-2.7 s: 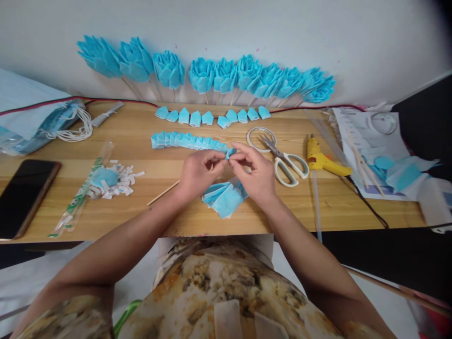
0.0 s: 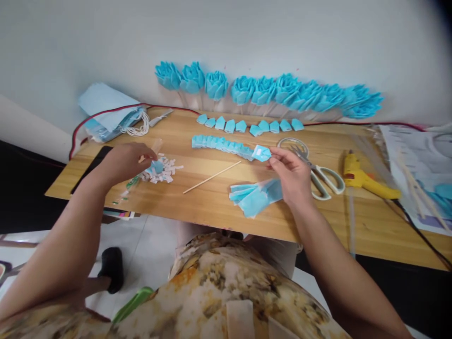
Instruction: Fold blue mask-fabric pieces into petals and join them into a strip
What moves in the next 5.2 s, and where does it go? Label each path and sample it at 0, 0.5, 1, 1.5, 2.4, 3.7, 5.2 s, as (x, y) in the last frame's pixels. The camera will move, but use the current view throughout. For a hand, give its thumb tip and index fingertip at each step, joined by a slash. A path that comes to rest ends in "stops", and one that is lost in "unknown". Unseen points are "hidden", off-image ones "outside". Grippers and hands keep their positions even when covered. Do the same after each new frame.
folded blue fabric petal: (261, 153) (260, 155) (254, 158) (258, 160) (252, 160) (247, 156) (249, 160)
left hand: (162, 158)/(154, 161) (158, 158)/(161, 158) (173, 153)/(175, 148) (254, 157)/(250, 162) (250, 160)/(245, 162) (245, 158)/(242, 162) (250, 159)/(245, 162)
right hand: (269, 158)/(269, 149) (267, 159)/(267, 151) (266, 160)/(264, 153) (267, 164)/(263, 153) (256, 157)/(252, 142) (251, 161)/(248, 161) (255, 159)/(251, 151)

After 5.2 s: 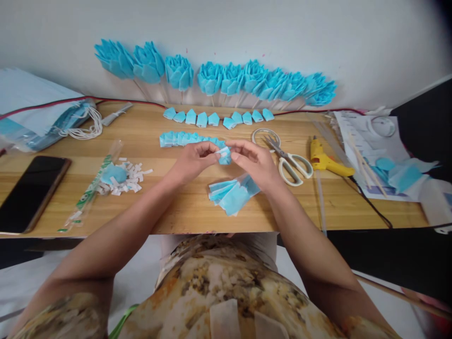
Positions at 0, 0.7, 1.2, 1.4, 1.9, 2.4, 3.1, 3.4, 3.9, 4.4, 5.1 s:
folded blue fabric petal: (224, 155) (226, 151) (224, 150) (224, 151) (224, 152) (224, 151) (225, 152) (227, 148) (234, 144) (232, 147) (226, 158)
left hand: (225, 155)/(220, 158) (222, 152)/(222, 155) (221, 154)/(219, 156) (218, 154)/(220, 156) (217, 155)/(220, 157) (220, 154)/(221, 156) (216, 155)/(217, 157) (212, 150)/(213, 151) (120, 160)/(116, 164) (123, 154)/(121, 158) (225, 152)/(221, 153)
right hand: (230, 155)/(225, 146) (229, 153)/(228, 154) (228, 155)/(226, 158) (229, 155)/(225, 157) (228, 156)/(226, 158) (228, 155)/(225, 156) (229, 154)/(226, 156) (235, 148)/(233, 149) (239, 144)/(239, 144) (238, 147)/(237, 147) (230, 155)/(226, 151)

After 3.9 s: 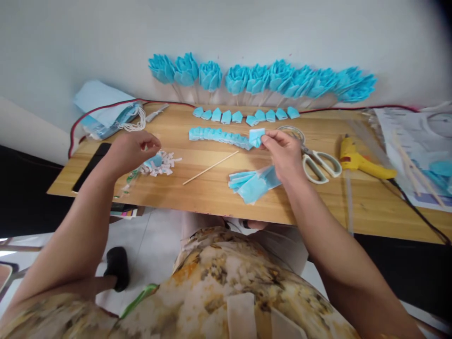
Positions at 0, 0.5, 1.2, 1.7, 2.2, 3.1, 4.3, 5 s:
folded blue fabric petal: (256, 137) (253, 140) (247, 149) (250, 133) (252, 135) (274, 136) (257, 139) (211, 113)
left hand: (159, 147)/(156, 150) (164, 141)/(161, 145) (247, 143)/(243, 145) (244, 130)/(239, 136) (248, 139)/(244, 140) (234, 146)/(244, 146) (234, 146)/(242, 148) (205, 108)/(204, 115)
right hand: (261, 137)/(260, 138) (259, 140)/(258, 141) (251, 146)/(248, 143) (249, 144)/(248, 138) (254, 141)/(254, 143) (281, 128)/(283, 134) (266, 132)/(265, 137) (227, 102)/(219, 112)

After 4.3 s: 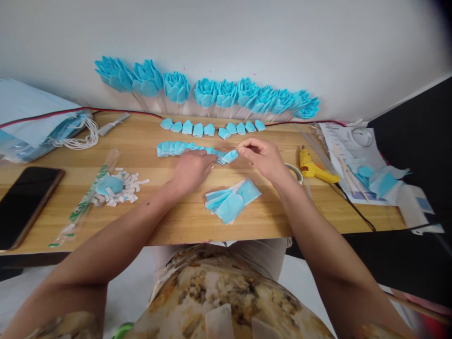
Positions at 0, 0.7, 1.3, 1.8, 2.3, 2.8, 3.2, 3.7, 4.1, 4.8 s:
folded blue fabric petal: (230, 156) (180, 133) (126, 146) (130, 145) (49, 173) (127, 150) (147, 145) (164, 150) (166, 150) (166, 147)
left hand: (208, 162)/(216, 162) (170, 128)/(170, 134) (118, 139)/(118, 145) (123, 137)/(123, 145) (42, 121)/(85, 145) (115, 137)/(118, 147) (138, 138)/(139, 144) (156, 145)/(159, 149) (158, 144)/(160, 148) (166, 150)/(166, 155)
right hand: (238, 149)/(237, 154) (196, 123)/(188, 131) (163, 140)/(161, 142) (166, 146)/(166, 149) (163, 143)/(159, 148) (164, 151)/(162, 154) (166, 149)/(169, 150) (170, 147)/(165, 141) (169, 146)/(165, 145) (170, 141)/(171, 143)

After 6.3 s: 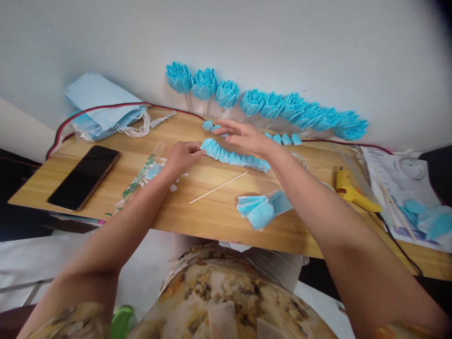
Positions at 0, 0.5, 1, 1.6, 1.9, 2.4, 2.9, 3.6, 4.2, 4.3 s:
blue mask-fabric square: (280, 202) (280, 202) (280, 202) (280, 202) (280, 202) (280, 202) (279, 202) (312, 198) (280, 167) (286, 159)
left hand: (206, 152)/(203, 156) (206, 151)/(202, 155) (205, 150)/(201, 155) (190, 144)/(192, 136) (191, 143)/(194, 136) (205, 148)/(201, 152) (275, 226)/(265, 222) (292, 199)/(296, 178) (284, 168)/(277, 169) (275, 161)/(271, 160)
right hand: (225, 142)/(211, 123) (214, 148)/(201, 135) (214, 144)/(201, 133) (212, 125)/(204, 117) (264, 118)/(254, 107) (302, 193)/(291, 190) (291, 203)/(290, 200) (320, 201)/(315, 189) (286, 171)/(280, 176) (289, 164)/(287, 177)

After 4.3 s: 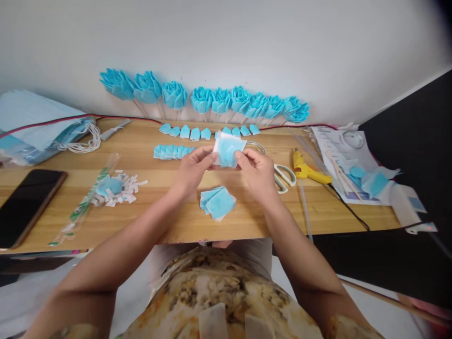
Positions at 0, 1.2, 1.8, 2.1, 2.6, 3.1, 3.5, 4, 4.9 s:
blue mask-fabric square: (229, 150) (232, 153) (235, 154) (232, 155) (231, 157) (232, 157) (233, 156) (236, 153) (224, 166)
left hand: (219, 153)/(220, 153) (230, 166)/(222, 171) (234, 170)/(230, 165) (233, 170)/(223, 173) (227, 169)/(219, 175) (222, 169)/(217, 174) (223, 167)/(216, 171) (211, 146)/(211, 151) (223, 163)/(219, 147)
right hand: (235, 154)/(237, 166) (241, 155)/(242, 170) (242, 155)/(244, 169) (239, 157)/(243, 170) (239, 156)/(242, 169) (240, 156)/(243, 169) (242, 154)/(245, 167) (242, 152)/(245, 167) (227, 162)/(227, 166)

